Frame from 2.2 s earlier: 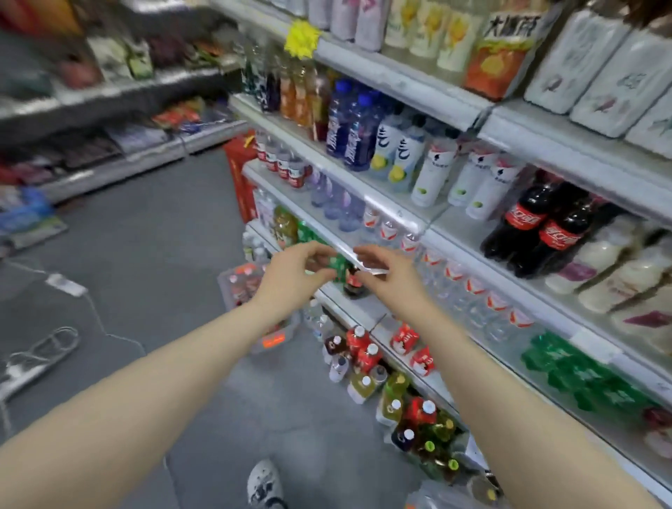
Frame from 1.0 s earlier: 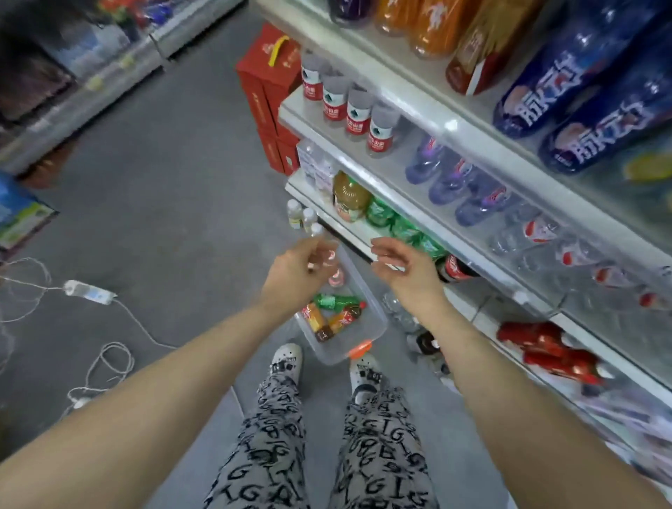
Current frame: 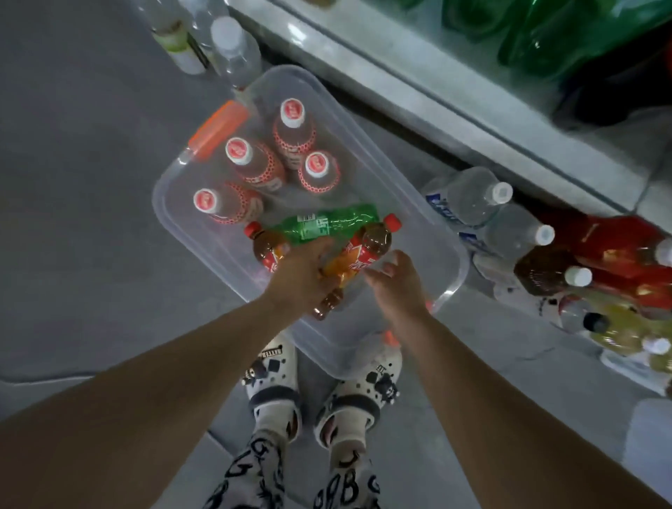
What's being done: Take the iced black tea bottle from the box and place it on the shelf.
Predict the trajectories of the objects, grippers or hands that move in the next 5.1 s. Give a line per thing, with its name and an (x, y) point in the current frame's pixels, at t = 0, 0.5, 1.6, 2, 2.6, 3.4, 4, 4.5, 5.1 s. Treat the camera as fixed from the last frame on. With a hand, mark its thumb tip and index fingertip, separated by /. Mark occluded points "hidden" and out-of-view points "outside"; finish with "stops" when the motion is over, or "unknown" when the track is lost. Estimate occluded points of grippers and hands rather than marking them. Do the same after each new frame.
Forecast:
iced black tea bottle with red cap: (354, 259) (351, 264) outside hidden hidden hidden hidden hidden hidden
left hand: (336, 279)/(339, 244) (346, 265)/(352, 247) unknown
right hand: (361, 269)/(382, 256) (345, 250)/(366, 246) unknown

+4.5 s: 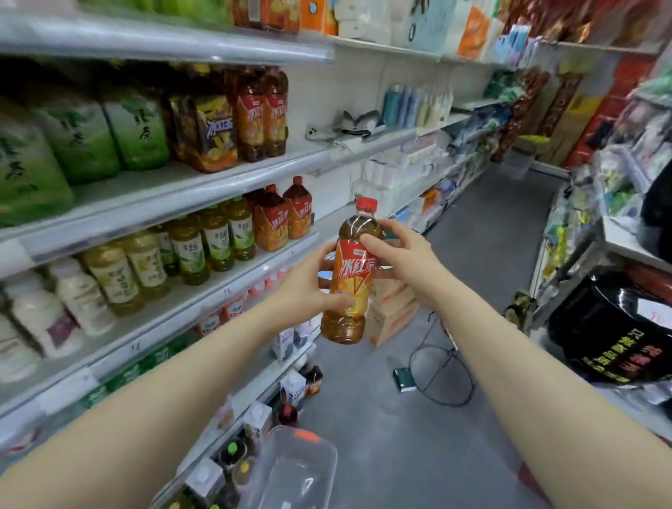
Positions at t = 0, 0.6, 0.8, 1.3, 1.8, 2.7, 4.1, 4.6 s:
iced black tea bottle with red cap: (353, 273) (367, 190) (355, 182) (325, 157) (309, 117) (299, 109) stops
left hand: (357, 301)/(347, 244) (380, 205)/(354, 168) (370, 195)/(346, 160) (339, 162)/(316, 135) (318, 126)/(300, 104) (313, 142)/(291, 111) (287, 161)/(275, 149) (212, 260)/(196, 246)
right hand: (363, 237)/(368, 224) (372, 159)/(366, 153) (359, 150)/(354, 149) (326, 126)/(321, 135) (309, 88)/(306, 94) (301, 91)/(299, 89) (291, 151)/(286, 139) (217, 247)/(204, 236)

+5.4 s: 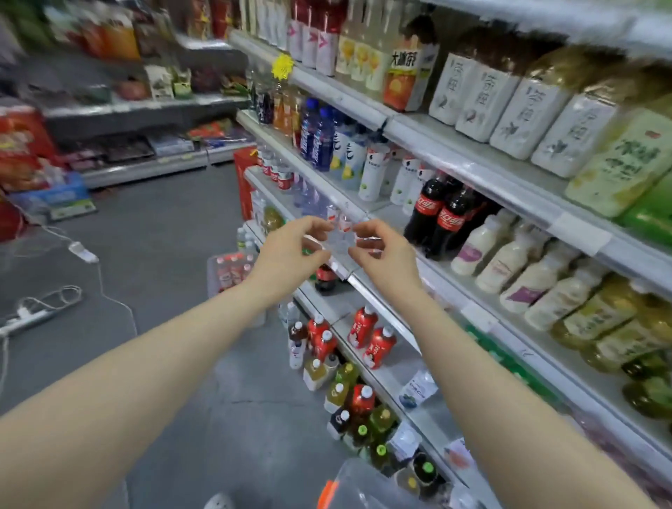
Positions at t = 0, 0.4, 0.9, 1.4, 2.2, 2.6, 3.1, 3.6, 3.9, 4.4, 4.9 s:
iced black tea bottle with red cap: hidden (225, 305) (225, 305) (225, 305) (225, 305) (225, 305) (223, 302) (226, 306) (230, 293) (227, 254) (227, 212)
left hand: (327, 254)/(333, 232) (206, 198)/(209, 180) (180, 151)/(184, 136) (184, 147)/(187, 139) (206, 231)/(212, 226) (221, 272)/(225, 267) (226, 294)/(228, 291) (225, 295)/(221, 295) (230, 285)/(231, 287) (231, 244)/(232, 248) (225, 207)/(235, 206)
right hand: (352, 250)/(352, 232) (233, 192)/(231, 176) (202, 154)/(200, 143) (201, 152)/(200, 142) (228, 239)/(225, 230) (227, 284)/(230, 279) (223, 309)/(232, 307) (223, 308)/(228, 310) (226, 294)/(229, 298) (232, 244)/(231, 257) (240, 200)/(238, 210)

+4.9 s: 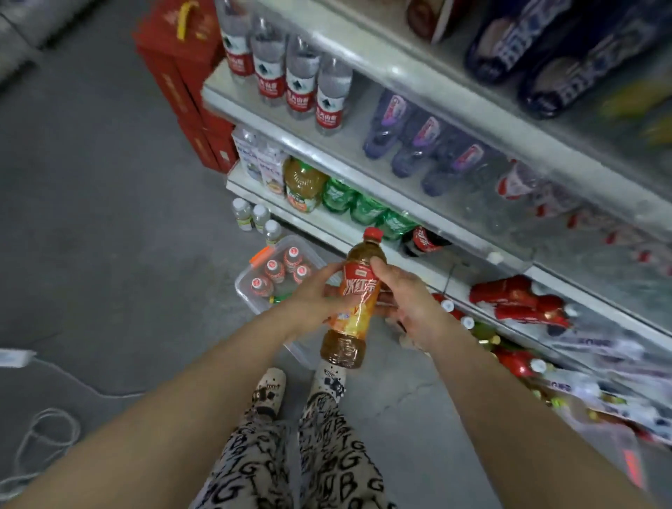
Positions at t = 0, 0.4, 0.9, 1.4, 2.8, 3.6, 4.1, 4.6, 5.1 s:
iced black tea bottle with red cap: (356, 299) (485, 326) outside hidden hidden hidden hidden hidden hidden
left hand: (361, 303)/(351, 267) (470, 361)/(483, 282) outside unknown
right hand: (370, 261)/(362, 272) (543, 285)/(508, 285) outside unknown

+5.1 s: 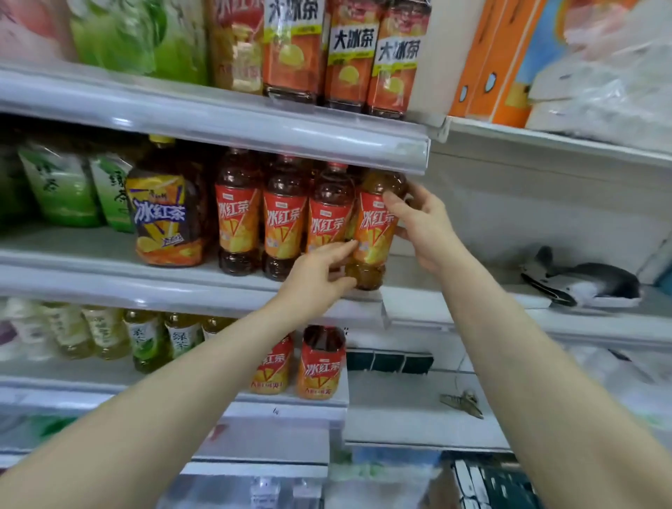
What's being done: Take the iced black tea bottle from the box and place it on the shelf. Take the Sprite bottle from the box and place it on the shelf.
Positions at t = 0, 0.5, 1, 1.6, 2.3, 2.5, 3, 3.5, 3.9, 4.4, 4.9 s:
iced black tea bottle with red cap: (375, 226) (369, 228) (371, 230) (361, 232) (361, 232) (361, 232) hidden hidden hidden hidden hidden
left hand: (353, 280)/(355, 239) (359, 292)/(359, 251) (355, 296)/(356, 254) (304, 304)/(307, 268) (25, 460)/(30, 427) outside outside unknown
right hand: (385, 195)/(388, 183) (378, 212)/(380, 192) (368, 230)/(370, 219) (353, 274)/(365, 258) (77, 425)/(76, 392) outside outside unknown

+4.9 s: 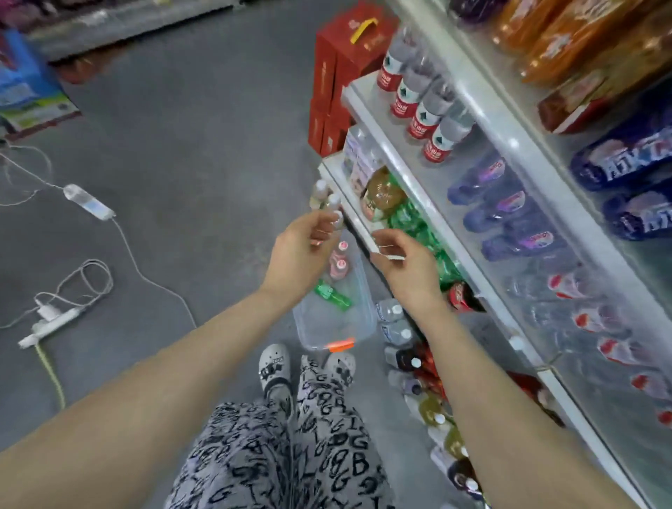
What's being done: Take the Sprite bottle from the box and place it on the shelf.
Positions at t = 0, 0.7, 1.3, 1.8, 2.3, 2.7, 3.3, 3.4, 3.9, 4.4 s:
green Sprite bottle with yellow cap: (333, 295) (333, 295) (321, 289) (325, 299) (335, 294) (371, 288) (508, 367) (553, 403) outside outside
left hand: (330, 240)/(337, 222) (315, 285)/(314, 274) (318, 294)/(313, 289) (316, 295)/(314, 288) (333, 283)/(333, 282) (365, 267)/(367, 263) (511, 376)/(519, 350) (550, 441)/(574, 389) outside outside
right hand: (373, 256)/(372, 237) (339, 295)/(337, 286) (327, 299)/(331, 289) (324, 306)/(327, 298) (333, 300)/(332, 289) (369, 288)/(371, 275) (539, 351)/(513, 336) (593, 401)/(560, 375) outside outside

